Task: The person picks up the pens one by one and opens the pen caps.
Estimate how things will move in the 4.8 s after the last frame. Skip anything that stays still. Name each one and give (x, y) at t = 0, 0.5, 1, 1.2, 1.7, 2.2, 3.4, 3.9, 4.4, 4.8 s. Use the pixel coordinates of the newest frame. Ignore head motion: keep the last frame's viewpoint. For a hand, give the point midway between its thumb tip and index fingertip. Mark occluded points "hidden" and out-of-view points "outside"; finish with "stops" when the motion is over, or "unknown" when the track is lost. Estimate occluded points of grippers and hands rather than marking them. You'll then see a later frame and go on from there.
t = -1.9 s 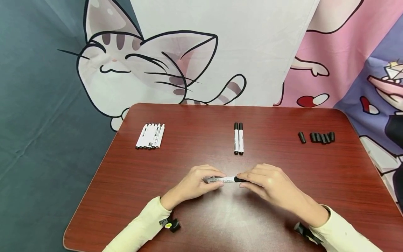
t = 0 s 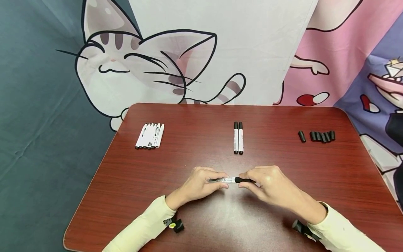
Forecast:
white marker pen: (224, 180) (223, 182) (219, 179) (218, 178) (203, 165) (175, 146) (134, 134) (136, 135) stops
black pen cap: (242, 180) (243, 182) (250, 175) (253, 173) (259, 166) (262, 165) (263, 169) stops
left hand: (229, 185) (228, 186) (220, 182) (219, 181) (203, 167) (175, 145) (132, 131) (134, 133) stops
right hand: (240, 186) (240, 186) (248, 180) (251, 177) (258, 169) (261, 168) (263, 172) stops

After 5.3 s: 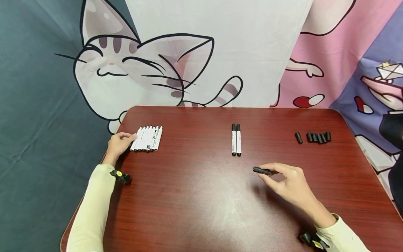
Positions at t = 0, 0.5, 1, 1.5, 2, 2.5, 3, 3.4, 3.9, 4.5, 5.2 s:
black pen cap: (261, 170) (259, 171) (259, 170) (268, 165) (311, 137) (336, 126) (336, 132) (335, 136) (333, 139) stops
left hand: (131, 136) (141, 128) (185, 153) (201, 174) (202, 175) (202, 177) (202, 179) (201, 179) (201, 178) (202, 177) (210, 172)
right hand: (260, 174) (260, 174) (259, 174) (268, 168) (311, 139) (337, 126) (338, 134) (338, 136) (338, 138) (317, 132) (264, 173)

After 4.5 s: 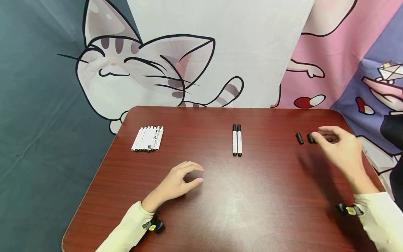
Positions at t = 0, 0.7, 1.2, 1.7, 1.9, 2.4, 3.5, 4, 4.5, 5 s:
white marker pen: (235, 142) (235, 142) (235, 142) (235, 142) (235, 142) (235, 142) (230, 145) (221, 151) (216, 171) (214, 179)
black pen cap: (234, 127) (234, 127) (234, 127) (234, 127) (234, 127) (235, 128) (235, 125) (230, 133) (233, 160) (232, 172)
left hand: (203, 177) (210, 172) (228, 145) (234, 138) (235, 139) (236, 140) (230, 144) (222, 152) (218, 172) (216, 180)
right hand: (317, 133) (265, 173) (257, 185) (256, 186) (256, 187) (255, 189) (256, 189) (256, 189) (255, 189) (255, 185)

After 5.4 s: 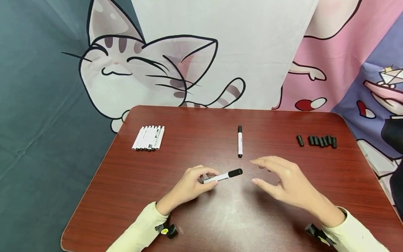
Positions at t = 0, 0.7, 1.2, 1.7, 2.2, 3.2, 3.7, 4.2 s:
right hand: (251, 173) (235, 181) (234, 181) (233, 177) (232, 178) (234, 180) stops

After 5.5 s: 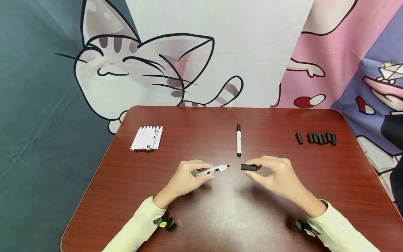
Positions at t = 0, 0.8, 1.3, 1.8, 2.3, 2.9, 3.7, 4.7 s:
white marker pen: (212, 171) (172, 147) (139, 130) (129, 131) (131, 137) stops
black pen cap: (249, 167) (257, 167) (259, 168) (261, 170) stops
left hand: (214, 175) (171, 151) (135, 132) (127, 129) (128, 136) (129, 138) (126, 138) (131, 129)
right hand: (245, 171) (255, 171) (256, 171) (257, 173) (258, 175) (257, 176) (257, 175) (259, 174)

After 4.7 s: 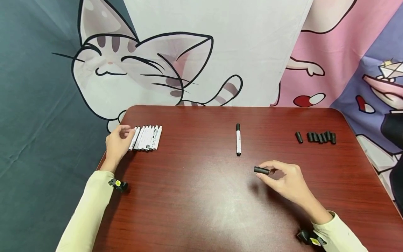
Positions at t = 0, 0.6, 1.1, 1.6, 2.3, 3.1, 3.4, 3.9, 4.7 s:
black pen cap: (261, 170) (263, 171) (288, 153) (334, 127) (345, 130) (341, 137) (339, 138) stops
left hand: (130, 128) (179, 154) (193, 173) (193, 175) (192, 177) (192, 177) (191, 177) (192, 177) (196, 178)
right hand: (259, 174) (260, 174) (285, 154) (334, 127) (345, 129) (345, 136) (344, 136) (349, 136) (290, 151)

